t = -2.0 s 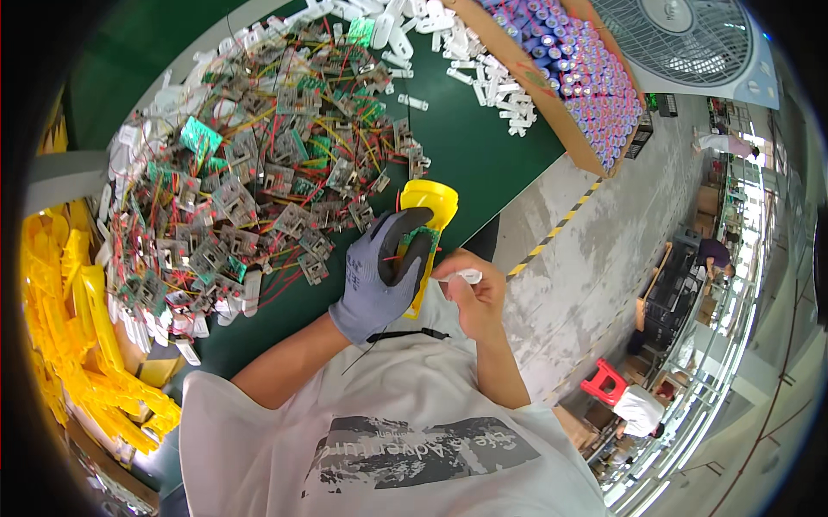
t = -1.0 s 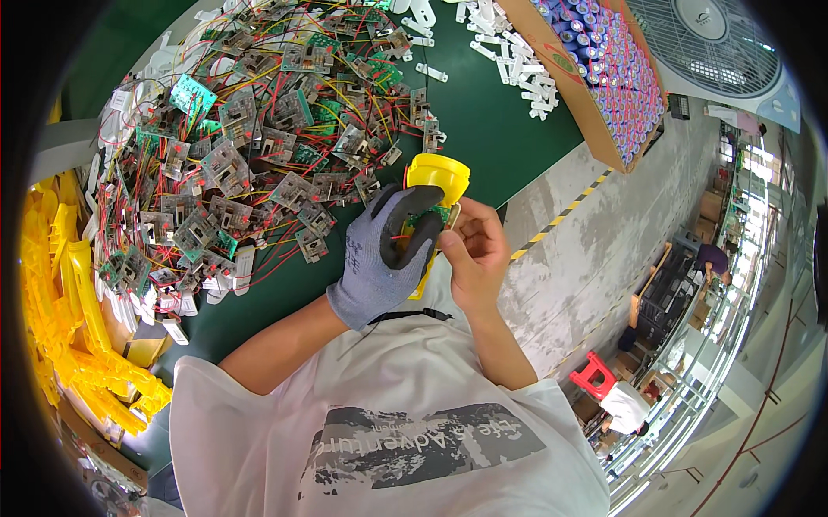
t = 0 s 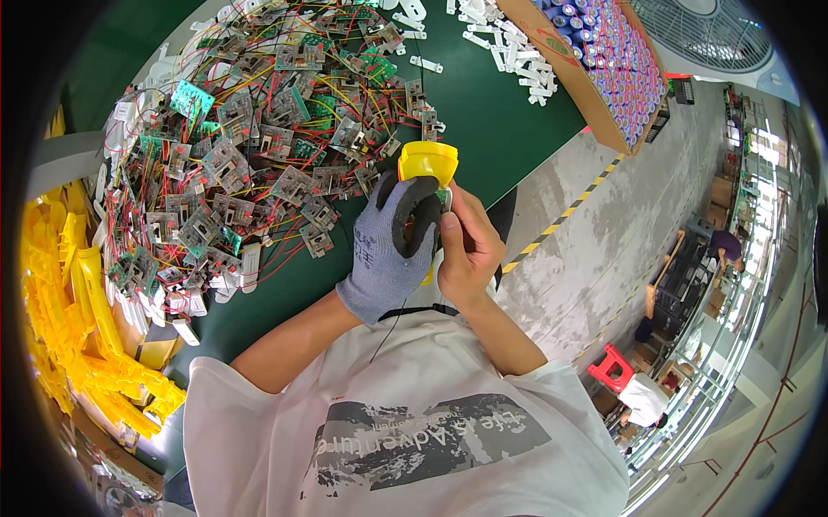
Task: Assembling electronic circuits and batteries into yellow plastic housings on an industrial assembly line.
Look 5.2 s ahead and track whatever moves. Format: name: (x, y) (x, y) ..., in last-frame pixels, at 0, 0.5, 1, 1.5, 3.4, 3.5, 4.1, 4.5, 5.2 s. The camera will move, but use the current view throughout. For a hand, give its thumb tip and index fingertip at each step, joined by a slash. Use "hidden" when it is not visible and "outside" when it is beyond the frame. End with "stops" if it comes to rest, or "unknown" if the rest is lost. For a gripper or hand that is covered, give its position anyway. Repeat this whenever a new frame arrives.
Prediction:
yellow plastic housing: (424, 194) (386, 193) hidden (140, 4) hidden hidden hidden hidden hidden
yellow plastic housing: hidden hidden hidden hidden (384, 144) (342, 184) (369, 200) (382, 188) (375, 195)
white oval plastic cover: hidden hidden hidden hidden hidden hidden hidden (413, 1) (480, 53)
left hand: (431, 217)/(431, 183) (396, 215)/(396, 191) unknown
right hand: (446, 215)/(449, 182) (456, 216)/(433, 183) (417, 205)/(406, 216) (420, 183)/(408, 197) (450, 167)/(412, 168) (426, 177)/(387, 194) (493, 160)/(485, 157) (412, 7)/(428, 6) (474, 63)/(474, 47)

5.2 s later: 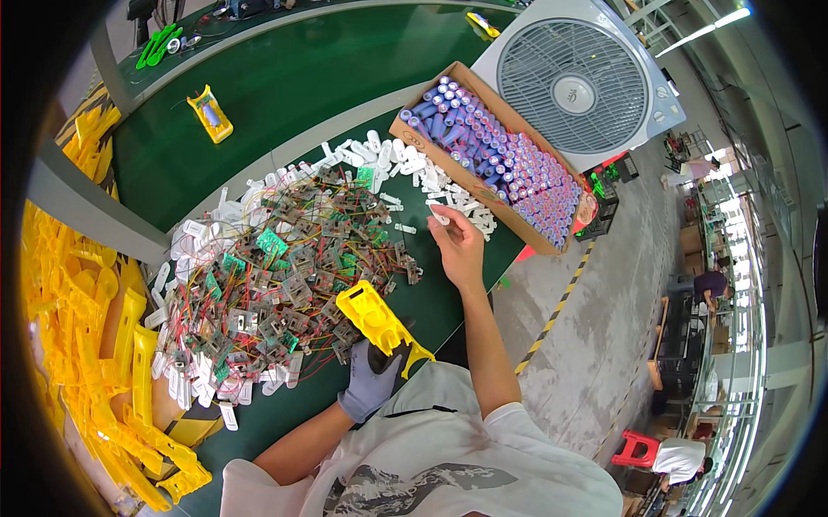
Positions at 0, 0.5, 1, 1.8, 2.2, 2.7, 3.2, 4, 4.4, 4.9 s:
yellow plastic housing: (379, 324) (375, 321) (376, 326) (385, 337) (357, 336) (410, 336) (426, 345) (427, 345) (402, 359) (401, 361)
green circuit board with wires and white cover: (411, 271) (409, 272) (444, 353) (445, 319) (464, 369) (422, 361) (411, 370) (416, 360) (426, 378) hidden
left hand: (400, 350)/(399, 335) (401, 351)/(400, 335) (398, 354)/(404, 332) (403, 377)/(395, 341) (393, 362)/(379, 339) (414, 371)/(407, 348) (425, 379)/(419, 347) (423, 377)/(417, 355) (400, 384)/(405, 369) (376, 382)/(374, 364)
right hand: (435, 221)/(433, 208) (409, 281)/(418, 258) (433, 369)/(448, 338) (450, 301)/(440, 306) (454, 368)/(459, 355) (456, 389)/(449, 392) (464, 370)/(457, 388) (469, 336)/(451, 338) (421, 341)/(421, 299) (424, 360)/(403, 348)

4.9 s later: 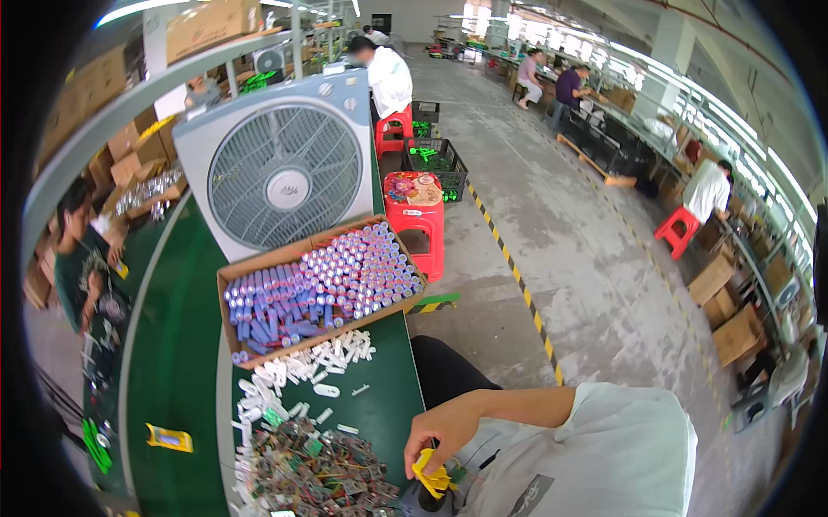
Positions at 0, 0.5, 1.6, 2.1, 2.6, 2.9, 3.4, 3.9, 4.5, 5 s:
yellow plastic housing: (432, 474) (439, 480) (360, 494) (388, 432) (364, 463) (330, 464) (323, 486) (298, 502) (344, 474) (392, 449)
green circuit board with wires and white cover: hidden hidden hidden hidden hidden hidden (406, 405) (422, 445) (402, 422) (391, 425)
left hand: (444, 491)/(430, 484) (369, 453)/(358, 442) (358, 446)/(332, 428) (420, 455)/(378, 427) (348, 494)/(343, 447) (395, 472)/(317, 463) (364, 483)/(287, 481) (317, 513)/(268, 481) (333, 477)/(317, 450) (379, 453)/(374, 429)
right hand: (428, 477)/(414, 478) (453, 470)/(432, 476) (397, 467)/(375, 471) (410, 456)/(407, 452) (403, 461)/(414, 454) (384, 436)/(385, 439) (392, 414)/(385, 411) (417, 460)/(400, 444) (407, 427)/(395, 418) (391, 431)/(382, 421)

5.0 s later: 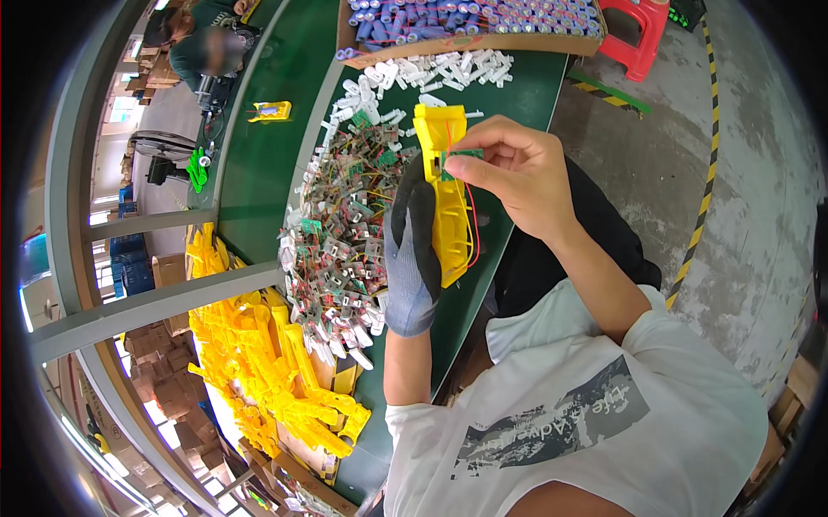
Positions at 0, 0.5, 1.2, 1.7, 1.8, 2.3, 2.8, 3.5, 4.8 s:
yellow plastic housing: (446, 194) (452, 192) (452, 186) (444, 188) (442, 187) (438, 188) (432, 193) (433, 209) (444, 200)
green circuit board with wires and white cover: (461, 163) (463, 161) (459, 162) (446, 165) (442, 165) (431, 160) (426, 165) (430, 186) (438, 177)
left hand: (421, 190)/(443, 160) (432, 187)/(440, 158) (438, 185)/(440, 160) (428, 185)/(435, 169) (427, 188)/(436, 172) (413, 192)/(423, 173) (422, 209)/(404, 181) (407, 218)/(398, 189) (430, 192)/(435, 171)
right hand: (453, 169)/(454, 153) (455, 168)/(458, 149) (461, 168)/(462, 150) (468, 167)/(446, 146) (464, 165)/(447, 146) (455, 159)/(461, 174) (451, 165)/(462, 177) (449, 183)/(457, 195) (458, 175)/(468, 189)

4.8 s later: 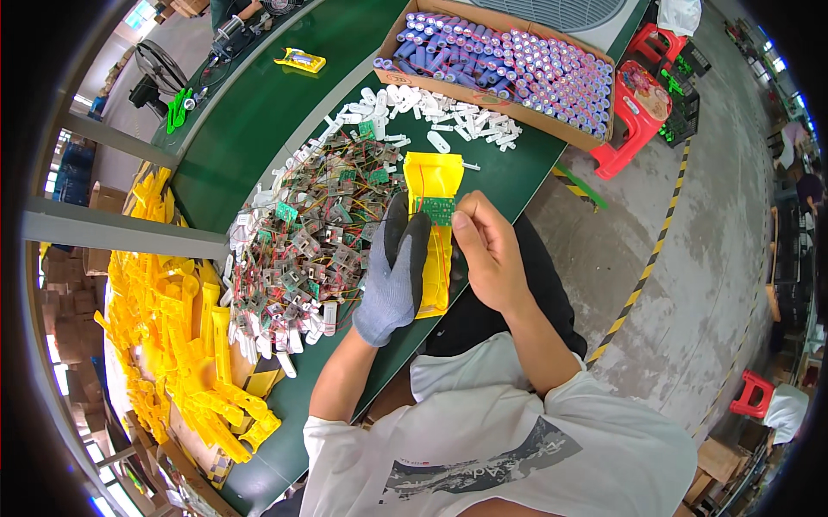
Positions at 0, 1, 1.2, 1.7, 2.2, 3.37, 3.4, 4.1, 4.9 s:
yellow plastic housing: (432, 233) (391, 213) (384, 234) (374, 306) (407, 310) (396, 314) (399, 312) stops
green circuit board with wires and white cover: (435, 211) (381, 202) (366, 222) (355, 312) hidden hidden hidden hidden hidden
small white plastic clip: (471, 165) (471, 165) (471, 165) (471, 165) (471, 165) (471, 165) (471, 165) (441, 231) (425, 280)
left hand: (425, 221)/(430, 204) (376, 219)/(368, 193) (360, 241)/(355, 226) (333, 324)/(361, 349) (401, 325)/(396, 305) (386, 339)/(378, 331) (387, 339)/(379, 330) (393, 335)/(382, 323) (400, 330)/(386, 318)
right hand: (455, 215)/(456, 231) (412, 262)/(421, 198) (416, 273)/(408, 219) (423, 316)/(393, 288) (429, 326)/(402, 302) (434, 294)/(424, 273) (437, 280)/(431, 260) (458, 225)/(453, 218) (439, 286)/(437, 277)

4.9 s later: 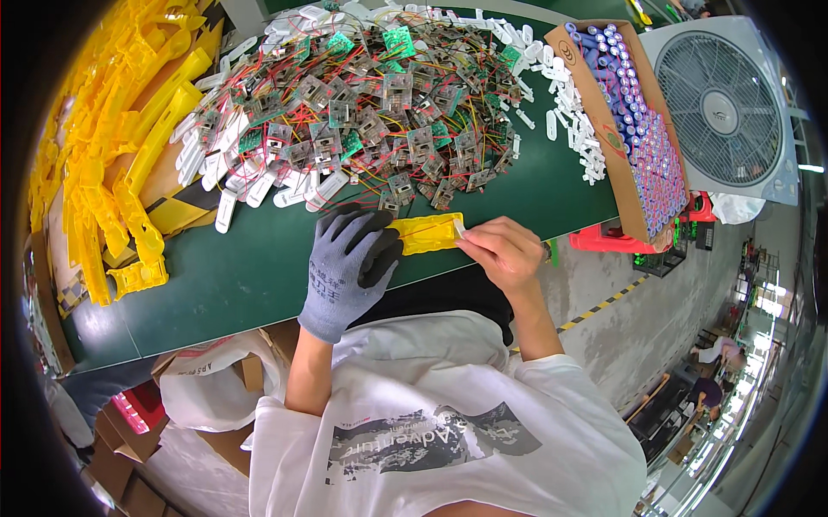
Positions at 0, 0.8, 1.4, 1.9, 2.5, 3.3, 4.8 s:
handful of purple batteries: hidden hidden hidden (599, 50) (605, 53) (623, 39) (557, 128)
right hand: (458, 240)/(470, 233) (449, 248)/(458, 233) (514, 68)/(519, 58) (493, 59)/(501, 54) (589, 49)/(614, 41) (629, 32)/(619, 42) (643, 37)/(634, 49)

